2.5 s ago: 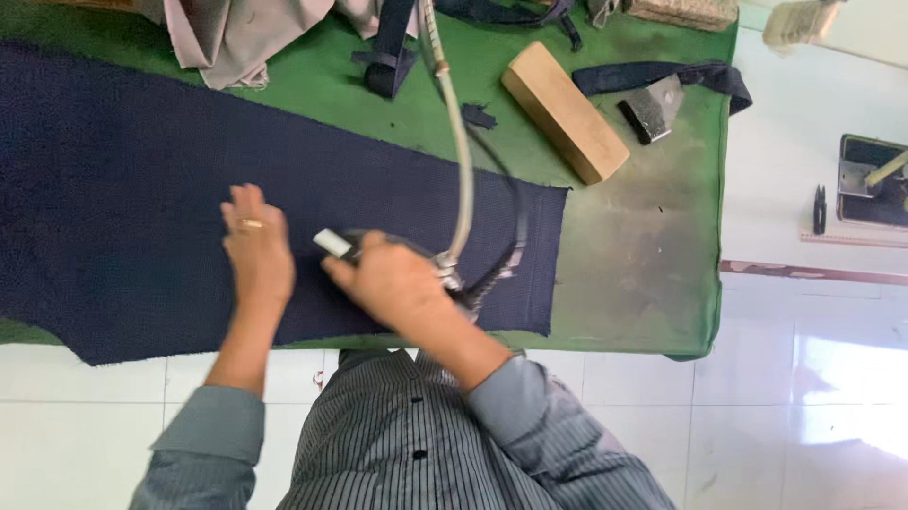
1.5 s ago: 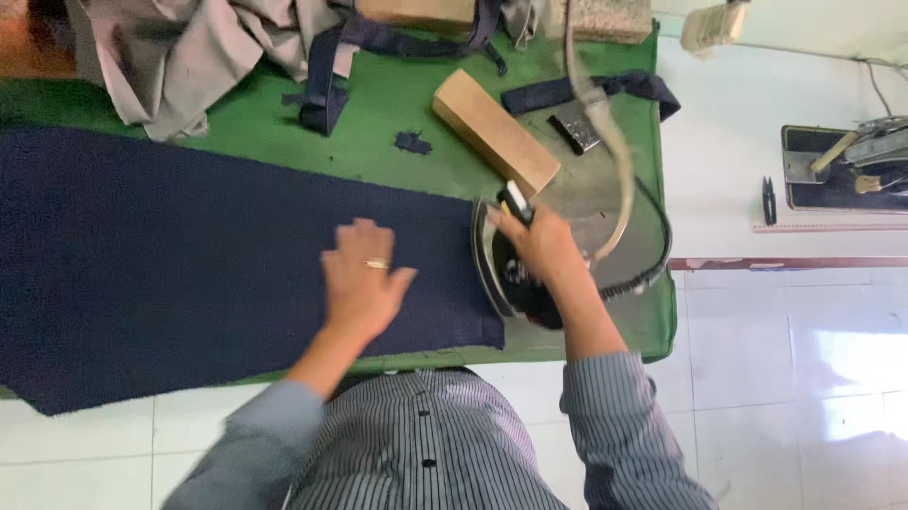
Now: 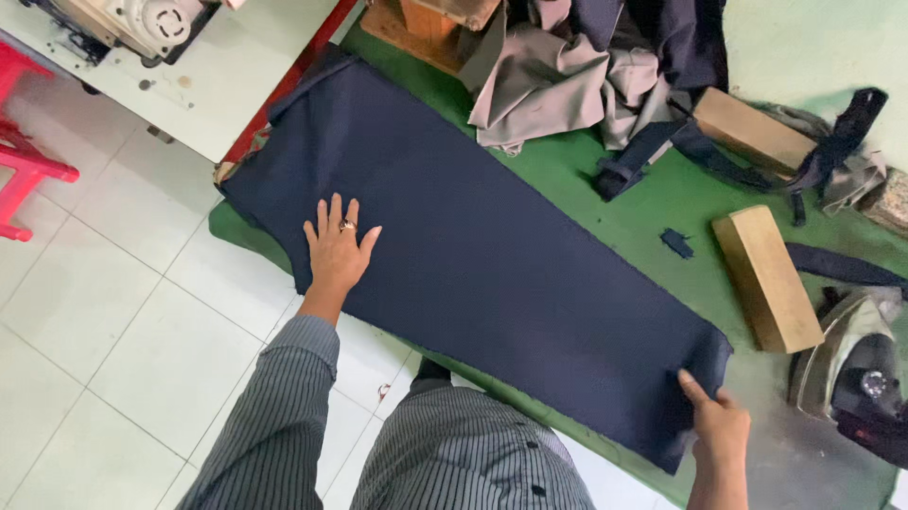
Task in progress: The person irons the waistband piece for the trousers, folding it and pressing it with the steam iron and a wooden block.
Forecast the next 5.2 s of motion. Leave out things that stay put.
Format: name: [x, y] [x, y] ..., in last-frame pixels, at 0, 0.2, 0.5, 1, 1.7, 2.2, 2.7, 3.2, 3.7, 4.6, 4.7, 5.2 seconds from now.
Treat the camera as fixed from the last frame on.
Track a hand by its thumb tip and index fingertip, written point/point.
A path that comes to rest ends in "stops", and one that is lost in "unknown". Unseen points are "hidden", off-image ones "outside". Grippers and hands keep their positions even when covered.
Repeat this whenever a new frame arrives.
steam iron with black handle: [858, 371] [858, 371] [858, 371] [858, 371] [886, 384] [662, 401] [518, 259] [406, 265] [480, 340] [559, 407] [595, 402] [726, 410]
navy blue trousers: [461, 255] [464, 255] [527, 311] [537, 312] [527, 300] stops
left hand: [376, 236]/[354, 210] [373, 227]/[349, 198] [467, 316]/[439, 273] [432, 281]/[407, 249] [476, 289]/[452, 255] [456, 240]/[441, 206] [427, 270]/[406, 236] [349, 317]/[333, 299] [401, 305]/[381, 283] [397, 357]/[388, 363] [404, 325]/[396, 332] [516, 252]/[495, 213]
right hand: [687, 384]/[689, 393] [725, 396]/[725, 429] [804, 479]/outside [670, 445]/[710, 425] outside [645, 378]/[684, 390] [476, 232]/[519, 242] [354, 259]/[395, 251] [437, 328]/[482, 321] [522, 424]/[565, 417] [563, 408]/[608, 413] [723, 379]/[741, 407]

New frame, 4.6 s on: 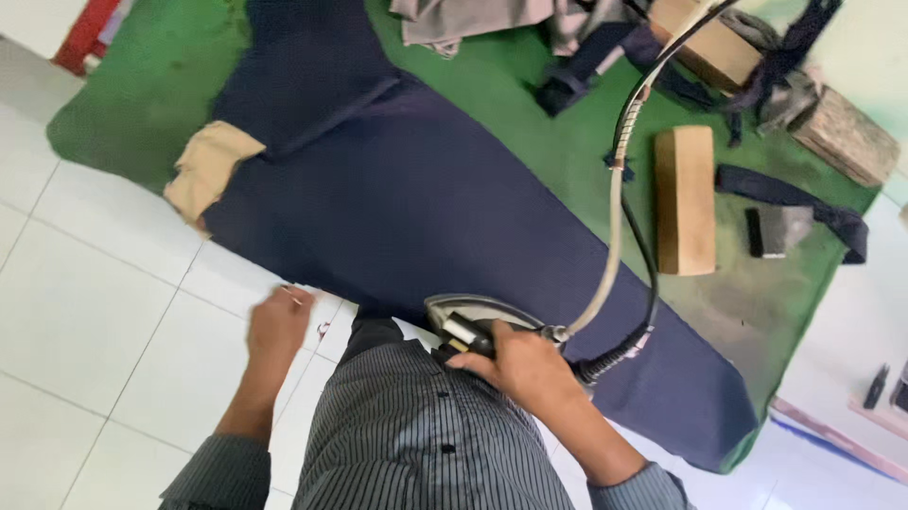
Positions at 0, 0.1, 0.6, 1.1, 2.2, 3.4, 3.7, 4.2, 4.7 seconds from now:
steam iron with black handle: [494, 337] [529, 328] [649, 324] [504, 197] [525, 234] [641, 342] [714, 383] [808, 281] [791, 280]
left hand: [320, 299]/[311, 306] [324, 265]/[315, 272] [445, 175]/[420, 130] [282, 37]/[237, 33] [286, 63]/[250, 43] [534, 314]/[534, 256] [533, 313]/[530, 255] [547, 333]/[545, 282] [546, 334]/[546, 283]
right hand: [455, 360]/[500, 346] [498, 339]/[541, 339] [648, 297]/[661, 321] [474, 169]/[513, 189] [503, 200]/[534, 226] [649, 309]/[663, 341] [740, 355]/[743, 387] [832, 245]/[829, 278] [699, 299]/[708, 299]

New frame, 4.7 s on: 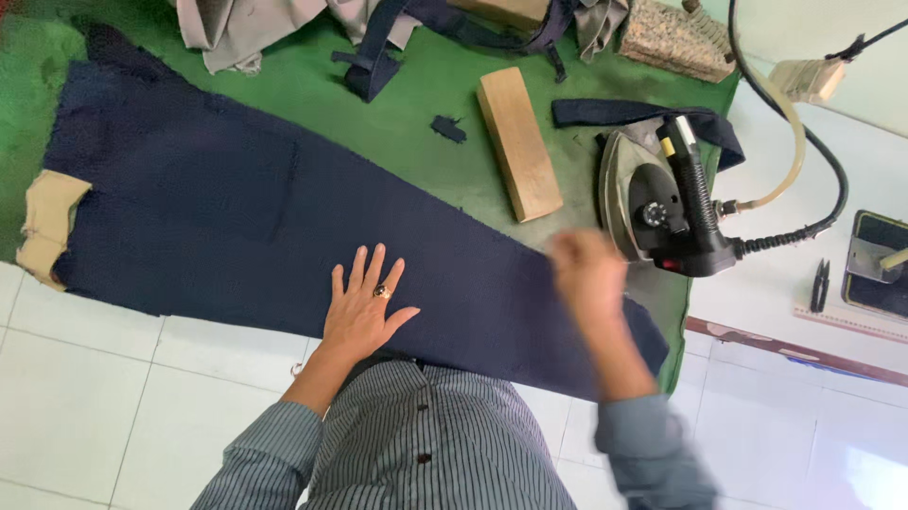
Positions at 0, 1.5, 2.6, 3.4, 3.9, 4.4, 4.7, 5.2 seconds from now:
navy blue trousers: [319, 234] [319, 234] [332, 255] [408, 83] [365, 188] [384, 199] [363, 197] [349, 182]
left hand: [417, 316]/[403, 266] [233, 222]/[233, 219] [38, 151]/[43, 141] unknown
right hand: [557, 245]/[567, 243] [418, 282]/[452, 242] [609, 346]/[616, 336] [714, 226]/[699, 217] [630, 350]/[630, 321] [620, 328]/[640, 357] [486, 279]/[491, 257] [263, 178]/[263, 152]

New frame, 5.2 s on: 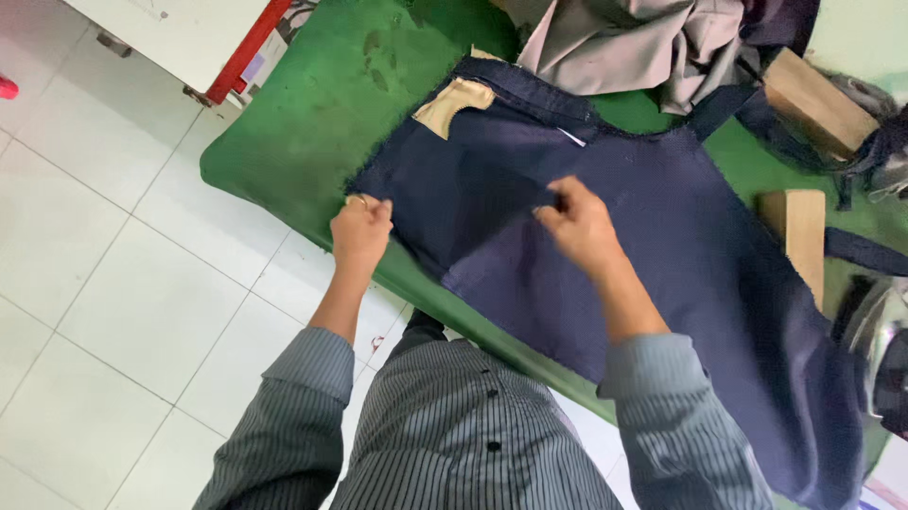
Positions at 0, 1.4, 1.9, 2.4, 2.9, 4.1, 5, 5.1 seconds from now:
navy blue trousers: [631, 255] [629, 280] [660, 273] [717, 191] [639, 244] [642, 258] [654, 262] [654, 262]
left hand: [393, 208]/[385, 220] [408, 194]/[396, 201] [513, 126]/[502, 126] [475, 116]/[465, 113] [412, 240]/[400, 221] [446, 198]/[434, 212] [519, 207]/[503, 170] [532, 268]/[527, 217]
right hand: [539, 219]/[547, 194] [640, 375]/[644, 359] [662, 347]/[673, 332] [826, 326]/[831, 371] [656, 394]/[646, 370] [657, 408]/[649, 392] [526, 283]/[553, 246] [542, 292]/[573, 255]

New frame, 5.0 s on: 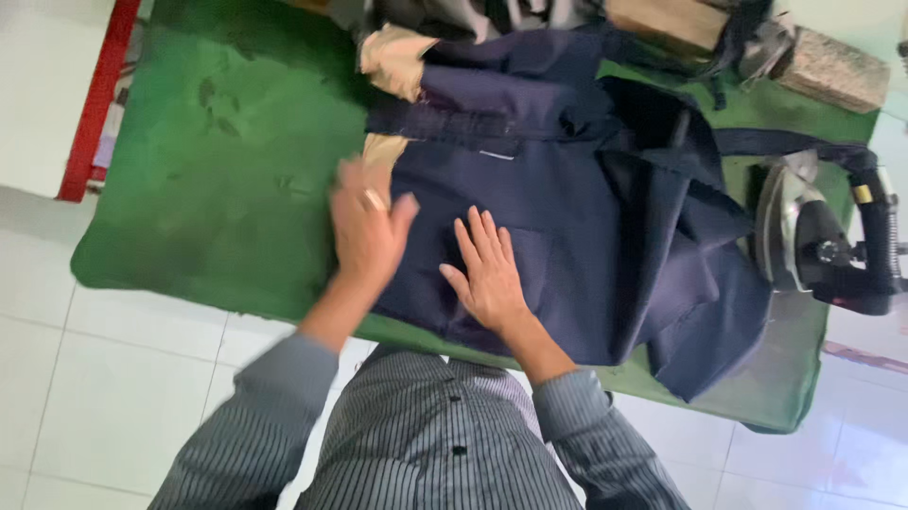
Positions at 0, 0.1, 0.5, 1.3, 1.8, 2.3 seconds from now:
steam iron with black handle: [817, 238] [817, 238] [817, 238] [809, 253] [418, 296] [370, 315]
left hand: [409, 200]/[379, 168] [443, 255]/[419, 208] [470, 253]/[448, 218] [463, 365]/[449, 329] [424, 352]/[405, 327] [279, 352]/[270, 342]
right hand: [443, 272]/[458, 225] [462, 274]/[479, 229] [533, 296]/[560, 244] [839, 228]/[823, 247] [377, 293]/[429, 273] [311, 325]/[356, 300]

